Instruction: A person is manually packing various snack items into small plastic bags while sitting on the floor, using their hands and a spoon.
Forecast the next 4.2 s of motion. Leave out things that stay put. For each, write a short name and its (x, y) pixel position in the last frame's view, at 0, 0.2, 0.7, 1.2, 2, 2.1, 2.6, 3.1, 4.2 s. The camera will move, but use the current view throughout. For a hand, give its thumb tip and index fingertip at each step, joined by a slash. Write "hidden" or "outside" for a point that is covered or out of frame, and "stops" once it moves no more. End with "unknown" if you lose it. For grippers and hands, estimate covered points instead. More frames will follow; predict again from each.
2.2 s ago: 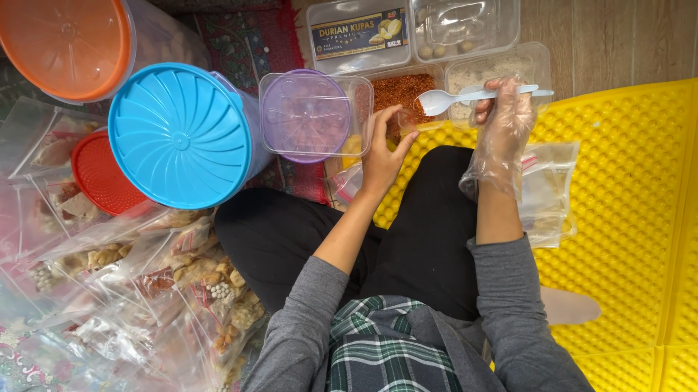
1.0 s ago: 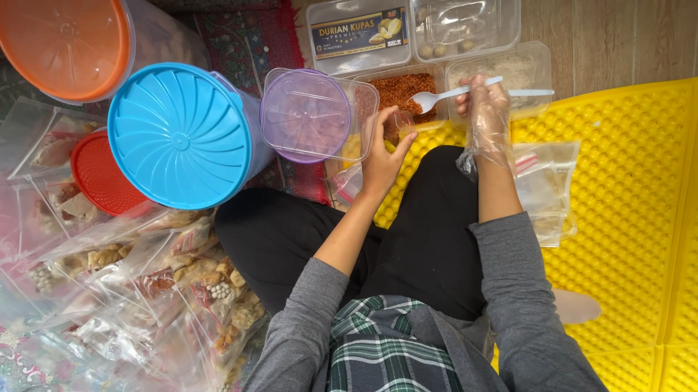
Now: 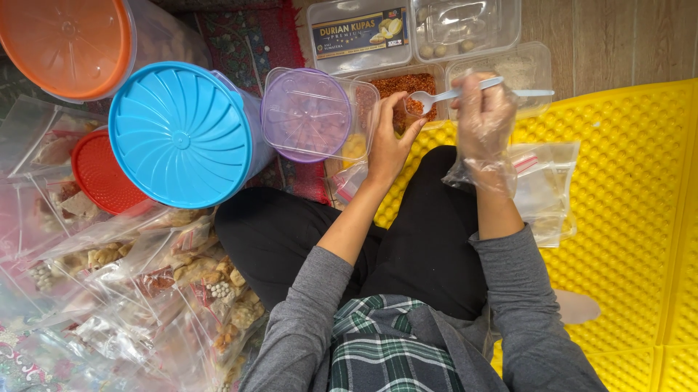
pale blue plastic spoon: (452, 94) (425, 110) (448, 99) (438, 103) stops
small zip bag of chili flakes: (407, 113) (404, 114) (403, 118) (416, 126) (416, 128) (418, 130) (411, 198) (360, 274) (347, 287)
left hand: (424, 120)/(406, 93) (425, 120)/(404, 91) (424, 121)/(404, 93) (434, 127)/(416, 116) (433, 132)/(425, 119) (427, 135)/(426, 130) (402, 218)/(400, 199) (351, 308)/(350, 297) (326, 319)/(326, 312)
right hand: (470, 73)/(453, 88) (424, 102)/(419, 111) (464, 92)/(459, 89) (459, 123)/(468, 132) (433, 118)/(436, 120) (437, 120)/(438, 125) (422, 200)/(426, 203) (348, 303)/(354, 299) (340, 323)/(349, 324)

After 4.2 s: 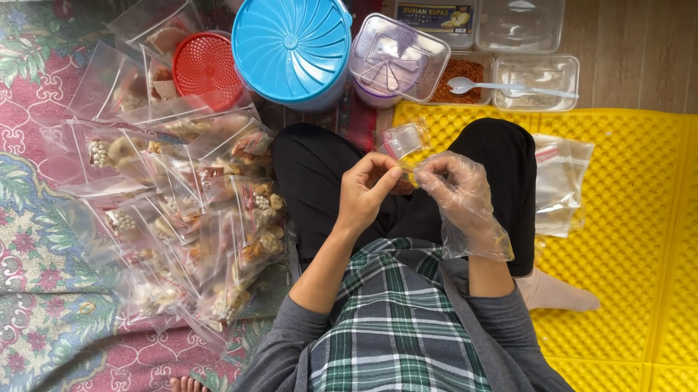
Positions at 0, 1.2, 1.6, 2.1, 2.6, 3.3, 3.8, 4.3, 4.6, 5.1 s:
small zip bag of chili flakes: (405, 181) (385, 68) stops
clear rectangular lid: (399, 58) (487, 28) (478, 15) (475, 68) (456, 75) stops
left hand: (403, 170)/(402, 168) (384, 69)/(371, 34) (399, 102)/(386, 69) (397, 129)/(389, 138) (390, 118)/(393, 112) (367, 133)/(381, 110) (387, 142)/(388, 134) (407, 158)/(392, 140) (400, 141)/(398, 140) (393, 132)/(391, 137)
right hand: (416, 174)/(422, 177) (502, 70)/(507, 71) (505, 48)/(505, 49) (513, 66)/(513, 65) (492, 79)/(503, 74) (606, 210)/(601, 210) (577, 189)/(575, 185) (570, 190)/(570, 184) (565, 188)/(566, 182) (561, 184)/(562, 178)

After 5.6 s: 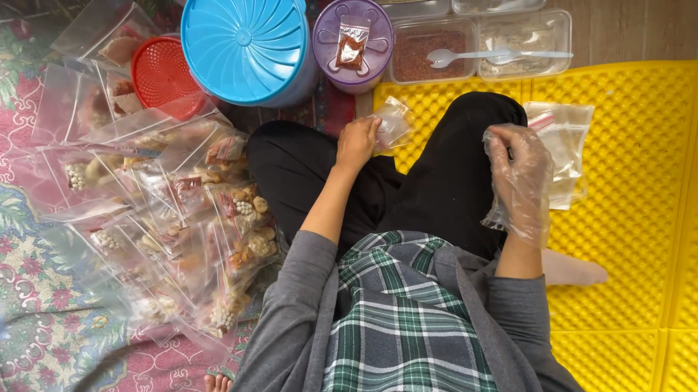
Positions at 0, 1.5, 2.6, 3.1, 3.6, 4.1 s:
small empty zip bag: (386, 131) (393, 162) (391, 162) (407, 165) (400, 162) (395, 160)
left hand: (379, 119)/(376, 130) (390, 161)/(386, 160) (387, 162)/(387, 159) (403, 171)/(400, 168) (399, 165)/(397, 161) (395, 167)/(397, 164)
right hand: (494, 139)/(491, 130) (409, 157)/(405, 156) (401, 163)/(398, 148) (404, 157)/(425, 122) (409, 153)/(441, 117) (408, 167)/(400, 162)

